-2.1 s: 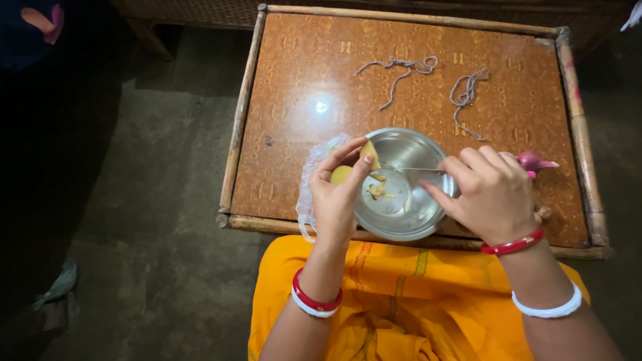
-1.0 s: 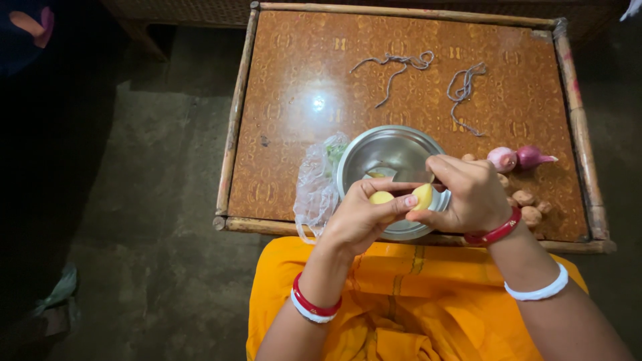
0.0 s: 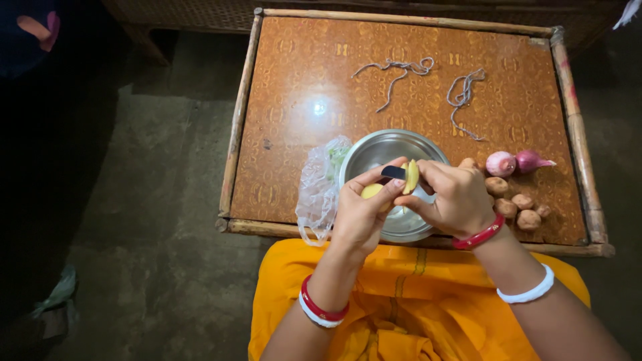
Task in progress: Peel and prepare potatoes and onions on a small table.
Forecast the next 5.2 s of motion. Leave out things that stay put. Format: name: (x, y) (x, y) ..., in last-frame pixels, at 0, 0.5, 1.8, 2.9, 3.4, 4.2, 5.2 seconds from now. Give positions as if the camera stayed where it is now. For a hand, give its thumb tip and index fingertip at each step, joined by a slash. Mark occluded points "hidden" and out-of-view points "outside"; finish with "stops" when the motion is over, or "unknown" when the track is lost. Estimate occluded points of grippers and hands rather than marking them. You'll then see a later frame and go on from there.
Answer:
small knife with red handle: (399, 173) (392, 172) (442, 170) (425, 165) (418, 161) (417, 161) (413, 156)
left hand: (400, 184)/(404, 163) (393, 178)/(392, 152) (401, 179)/(403, 165) (409, 185)/(413, 173) (404, 179)/(406, 170) (413, 183)/(414, 174) (406, 176)/(408, 168)
right hand: (395, 194)/(413, 173) (397, 182)/(416, 184) (418, 182)/(418, 172) (412, 182)/(432, 180) (418, 167)/(427, 178) (420, 175)/(420, 186) (415, 172)/(410, 169)

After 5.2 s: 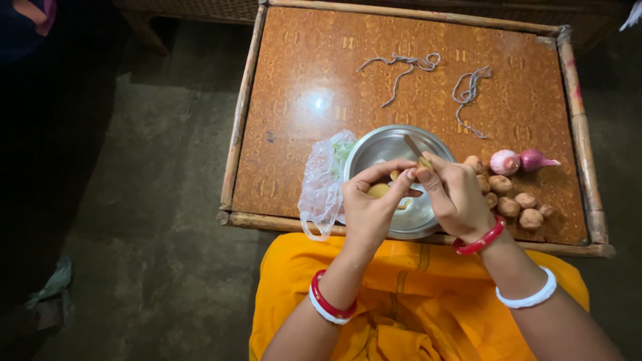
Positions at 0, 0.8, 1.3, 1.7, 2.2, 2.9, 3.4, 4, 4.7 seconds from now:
small knife with red handle: (417, 152) (417, 154) (422, 163) (399, 172) (442, 161) (446, 164) (416, 161) (412, 162) (425, 162)
sliced yellow potato piece: (421, 166) (421, 163) (416, 164) (413, 165) (409, 166) (401, 162) (414, 173) (414, 172) hidden
potato half with brown skin: (378, 191) (377, 188) (377, 189) (382, 191) (370, 184) (364, 183) (373, 186) (375, 186) hidden
left hand: (410, 173)/(413, 165) (406, 169)/(411, 162) (374, 157)/(391, 151) (376, 160)/(392, 141) (400, 168)/(403, 164) (393, 163)/(396, 158) (405, 173)/(412, 169) (407, 171)/(410, 167) (394, 199)/(393, 202)
right hand: (419, 168)/(413, 166) (421, 166)/(414, 166) (422, 170)/(430, 157) (410, 183)/(396, 167) (412, 175)/(416, 169) (420, 176)/(420, 158) (417, 173)/(416, 176) (419, 171)/(410, 172) (419, 172)/(430, 161)

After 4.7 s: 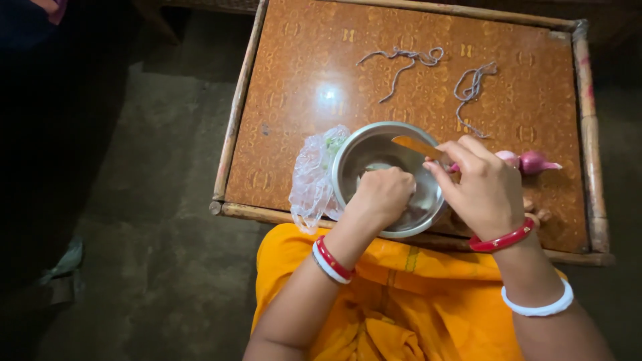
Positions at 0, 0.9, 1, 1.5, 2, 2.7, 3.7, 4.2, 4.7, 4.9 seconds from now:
small knife with red handle: (433, 153) (425, 147) (426, 147) (421, 151) (417, 155) (417, 145) (427, 152) (412, 172) (452, 168) (453, 155)
potato half with brown skin: hidden (375, 178) (376, 180) (376, 178) (369, 172) (375, 180) (371, 170) (386, 180) (404, 164) (409, 160)
left hand: (400, 191)/(399, 194) (411, 165)/(412, 158) (413, 166)/(416, 162) (412, 166)/(416, 161) (404, 156)/(404, 148) (413, 164)/(396, 130) (398, 153)/(390, 135) (356, 139)/(393, 128) (405, 170)/(397, 125) (411, 166)/(410, 148)
right hand: (426, 164)/(438, 153) (428, 159)/(417, 171) (428, 159)/(417, 174) (429, 163)/(412, 176) (422, 165)/(423, 185) (423, 156)/(419, 175) (448, 166)/(440, 151) (405, 197)/(408, 160) (422, 179)/(428, 166) (432, 162)/(431, 153)

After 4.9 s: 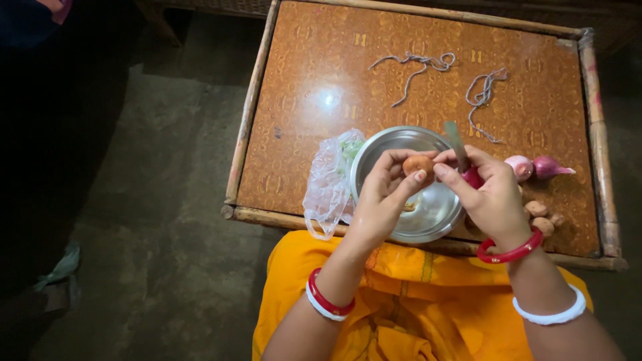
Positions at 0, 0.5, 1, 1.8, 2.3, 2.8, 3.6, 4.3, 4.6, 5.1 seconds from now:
small knife with red handle: (463, 162) (450, 164) (447, 164) (432, 144) (389, 143) (419, 165) (447, 145) (460, 151) (466, 153) (476, 157)
potato half with brown skin: (418, 166) (426, 158) (417, 168) (419, 163) (407, 150) (400, 146) (438, 165) (425, 156) (418, 154) (430, 158)
left hand: (421, 173)/(420, 154) (418, 174)/(416, 145) (422, 173)/(418, 152) (422, 165)/(416, 150) (410, 153)/(404, 151) (404, 147)/(395, 132) (444, 169)/(424, 137) (431, 161)/(404, 131) (424, 159)/(398, 129) (434, 165)/(427, 141)
right hand: (442, 169)/(440, 160) (436, 176)/(444, 160) (411, 179)/(450, 162) (411, 168)/(444, 157) (405, 159)/(424, 150) (399, 173)/(425, 176) (421, 170)/(456, 157) (410, 167)/(422, 162) (408, 169)/(415, 169) (451, 163)/(455, 162)

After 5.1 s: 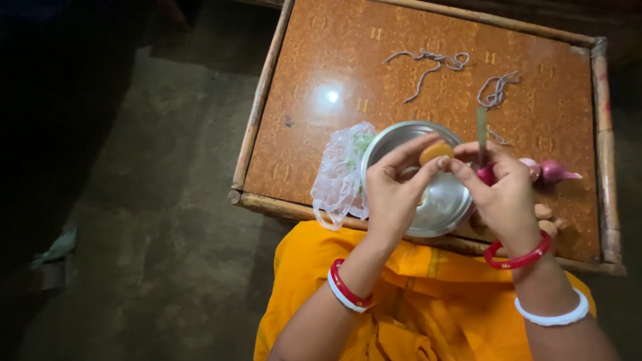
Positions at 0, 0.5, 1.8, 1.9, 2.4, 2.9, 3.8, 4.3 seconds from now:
small knife with red handle: (483, 155) (491, 154) (460, 171) (451, 159) (443, 159) (442, 158) (437, 155) (435, 155)
potato half with brown skin: (436, 155) (446, 158) (436, 170) (436, 171) (436, 172) (436, 173) (438, 173) (438, 168)
left hand: (440, 162)/(434, 137) (440, 168)/(437, 136) (430, 178)/(429, 163) (431, 180)/(432, 165) (429, 179)/(430, 164) (431, 181)/(434, 166) (430, 181)/(433, 165) (423, 171)/(430, 161)
right hand: (457, 160)/(461, 160) (461, 162)/(458, 150) (438, 178)/(456, 176) (440, 175)/(452, 160) (438, 175)/(445, 159) (437, 179)/(447, 154) (438, 174)/(439, 170) (439, 171)/(438, 174)

